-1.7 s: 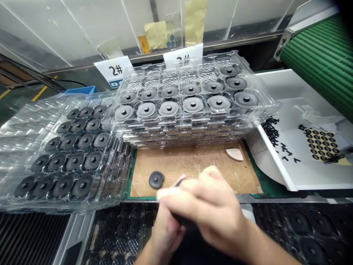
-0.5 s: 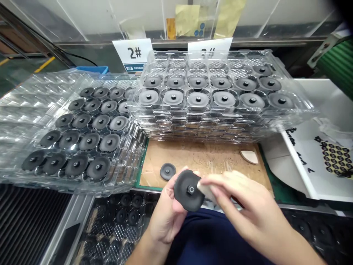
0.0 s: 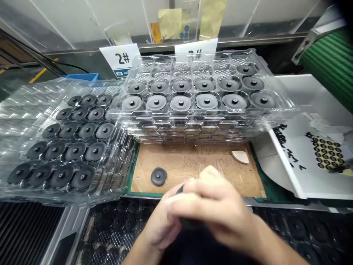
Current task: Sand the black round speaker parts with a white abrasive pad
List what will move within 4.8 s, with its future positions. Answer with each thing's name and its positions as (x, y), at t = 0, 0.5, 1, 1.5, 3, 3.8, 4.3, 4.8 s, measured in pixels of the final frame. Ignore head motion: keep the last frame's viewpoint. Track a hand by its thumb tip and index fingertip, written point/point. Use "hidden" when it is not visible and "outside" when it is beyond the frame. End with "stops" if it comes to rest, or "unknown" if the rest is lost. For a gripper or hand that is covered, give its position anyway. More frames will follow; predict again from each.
black round speaker part: (189, 210) (198, 188) (200, 199) (177, 188) hidden (210, 188) (216, 206) hidden
white abrasive pad: (203, 186) (216, 178) (187, 176) (199, 178) hidden (211, 202) (236, 210) (170, 205)
left hand: (182, 203)/(197, 184) (186, 192)/(200, 172) (193, 199)/(201, 173) (164, 197)/(174, 169) unknown
right hand: (195, 191)/(177, 196) (217, 179)/(210, 175) (213, 182)/(194, 180) (201, 177)/(194, 175) (186, 210)/(169, 215) (228, 200)/(215, 191) (240, 212)/(224, 204) (194, 196)/(178, 200)

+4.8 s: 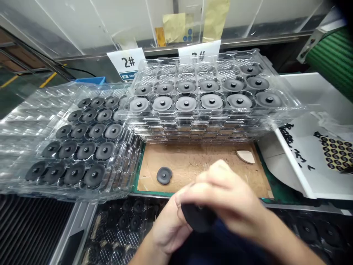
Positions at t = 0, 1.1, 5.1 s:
white abrasive pad: (180, 199) (195, 176) (195, 176)
right hand: (203, 191)/(187, 194) (196, 188)/(193, 182) unknown

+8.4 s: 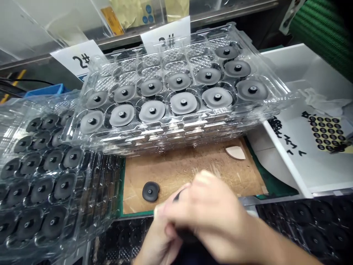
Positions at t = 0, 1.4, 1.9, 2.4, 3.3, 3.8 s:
black round speaker part: (185, 225) (170, 207) (176, 198) (173, 195) (161, 194) (169, 226)
white abrasive pad: (158, 211) (174, 225) (166, 223) (186, 204) (199, 189) outside
left hand: (168, 222)/(184, 183) (171, 219)/(170, 186) (178, 211)/(173, 182) (170, 202)/(164, 176) (147, 204)/(152, 177) (176, 241)/(162, 198)
right hand: (186, 198)/(168, 200) (172, 217)/(158, 217) (180, 215)/(163, 210) (191, 205)/(177, 205) (199, 191)/(192, 187) outside

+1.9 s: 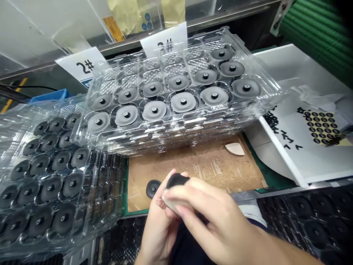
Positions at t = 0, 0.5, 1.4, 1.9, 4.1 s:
black round speaker part: (179, 187) (176, 185) (165, 184) (174, 212) hidden
white abrasive pad: (172, 204) (190, 190) (201, 180) outside hidden
left hand: (182, 198)/(176, 174) (174, 189)/(168, 168) (152, 193)/(156, 170) (181, 223)/(166, 188) unknown
right hand: (184, 199)/(168, 196) (194, 191)/(180, 192) (201, 183)/(194, 179) (206, 252)/(195, 262) (199, 259)/(180, 255)

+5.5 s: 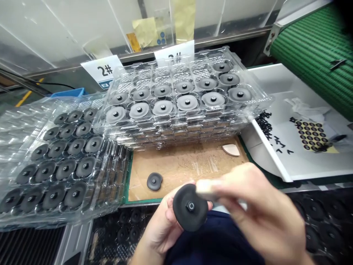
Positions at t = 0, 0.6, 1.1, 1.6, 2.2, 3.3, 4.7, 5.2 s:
black round speaker part: (190, 208) (180, 196) (173, 189) (171, 184) (184, 199) hidden hidden (175, 188)
white abrasive pad: (206, 191) (198, 181) (194, 176) (202, 189) (171, 187) (161, 222) (151, 213) (203, 181)
right hand: (216, 195)/(203, 187) (187, 187)/(174, 184) (193, 176)/(186, 174) (202, 190)/(199, 182) (184, 199)/(171, 196) (184, 205)/(173, 210) (179, 202)/(164, 207) (202, 182)/(195, 177)

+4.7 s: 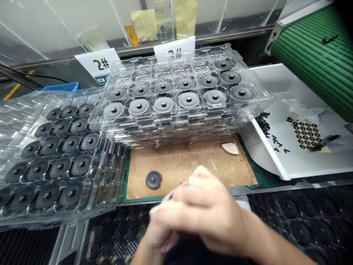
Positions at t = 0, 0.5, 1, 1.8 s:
black round speaker part: hidden (177, 186) (186, 182) (196, 205)
white abrasive pad: (154, 212) (203, 179) (176, 194) (176, 186)
right hand: (184, 201)/(168, 206) (203, 179)/(196, 175) (191, 199)/(176, 193) (196, 183)/(181, 187)

